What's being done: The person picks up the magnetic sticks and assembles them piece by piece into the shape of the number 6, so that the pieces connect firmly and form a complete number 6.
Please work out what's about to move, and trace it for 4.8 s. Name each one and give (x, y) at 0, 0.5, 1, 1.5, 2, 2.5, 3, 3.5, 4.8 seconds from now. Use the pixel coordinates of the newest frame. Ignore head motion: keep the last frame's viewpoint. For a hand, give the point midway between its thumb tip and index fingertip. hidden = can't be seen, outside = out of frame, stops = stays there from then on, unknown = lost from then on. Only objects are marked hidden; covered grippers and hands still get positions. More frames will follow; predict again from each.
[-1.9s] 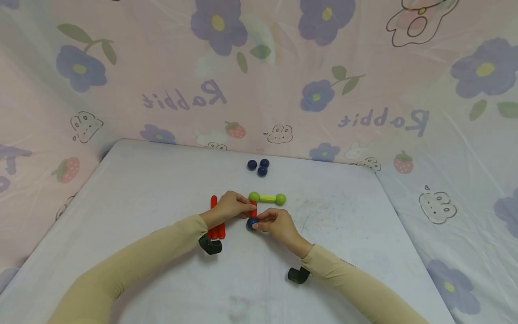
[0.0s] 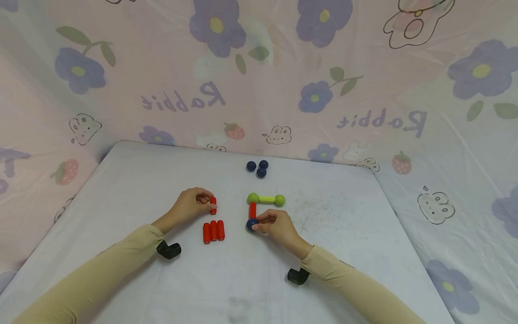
red magnetic stick: (213, 205) (213, 206) (215, 206) (225, 208) (239, 227) (250, 252) (250, 246) (250, 243) (251, 241)
left hand: (215, 203) (215, 204) (218, 205) (226, 208) (242, 227) (253, 251) (253, 246) (254, 243) (254, 241)

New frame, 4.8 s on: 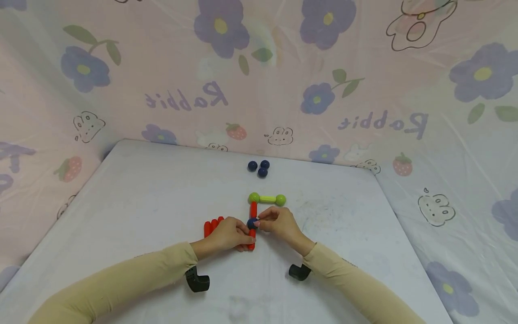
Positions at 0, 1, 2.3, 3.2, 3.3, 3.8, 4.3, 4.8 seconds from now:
dark blue magnetic ball: (262, 173) (262, 173) (262, 172) (263, 171) (263, 171) (261, 171) (259, 175) (258, 192)
right hand: (259, 222) (269, 166) (264, 169) (264, 170) (265, 170) (263, 170) (261, 173) (261, 191)

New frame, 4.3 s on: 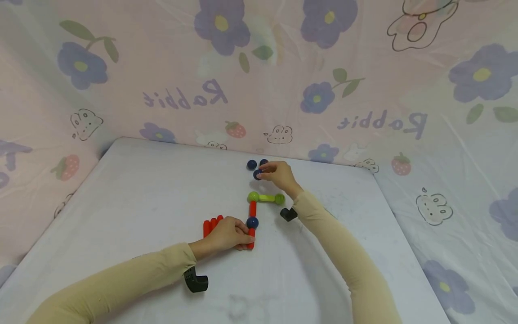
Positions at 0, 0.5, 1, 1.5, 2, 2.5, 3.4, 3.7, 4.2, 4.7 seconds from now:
dark blue magnetic ball: (258, 175) (258, 191) (257, 219) (248, 252) (249, 263) (250, 258) stops
right hand: (260, 173) (261, 190) (260, 219) (252, 252) (250, 264) (254, 260) stops

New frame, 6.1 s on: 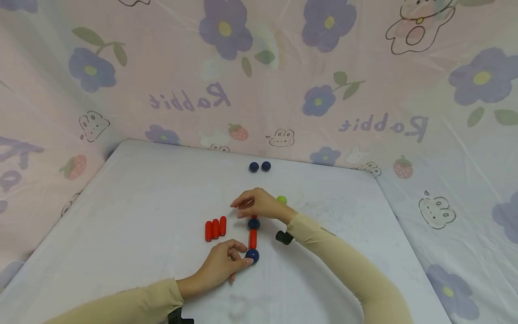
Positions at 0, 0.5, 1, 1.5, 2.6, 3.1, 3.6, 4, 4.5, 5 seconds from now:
red magnetic stick: (223, 226) (223, 226) (224, 224) (225, 225) (255, 207) (270, 214) (271, 220) (270, 223) stops
right hand: (236, 212) (225, 221) (224, 225) (226, 228) (255, 211) (271, 218) (272, 226) stops

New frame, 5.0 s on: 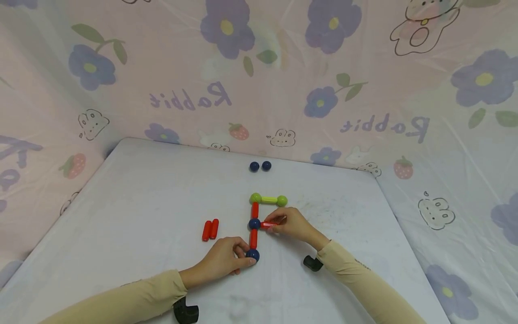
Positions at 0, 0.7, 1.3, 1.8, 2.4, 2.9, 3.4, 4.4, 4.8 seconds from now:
red magnetic stick: (214, 229) (214, 229) (214, 229) (214, 229) (214, 229) (213, 229) (214, 229) (216, 221) (226, 212)
right hand: (269, 228) (269, 227) (260, 217) (232, 215) (214, 223) (215, 227) (214, 229) (216, 223) (225, 214)

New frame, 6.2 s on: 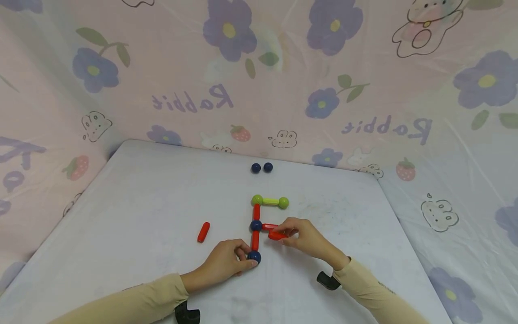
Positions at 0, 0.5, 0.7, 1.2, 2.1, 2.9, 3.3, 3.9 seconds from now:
red magnetic stick: (278, 236) (274, 252) (273, 258) stops
left hand: (256, 262) (256, 262) (256, 262) (256, 262) (256, 262) (253, 249) (258, 234) (269, 228)
right hand: (279, 238) (275, 255) (272, 260) (271, 262) (270, 264) (273, 252) (276, 215) (271, 181)

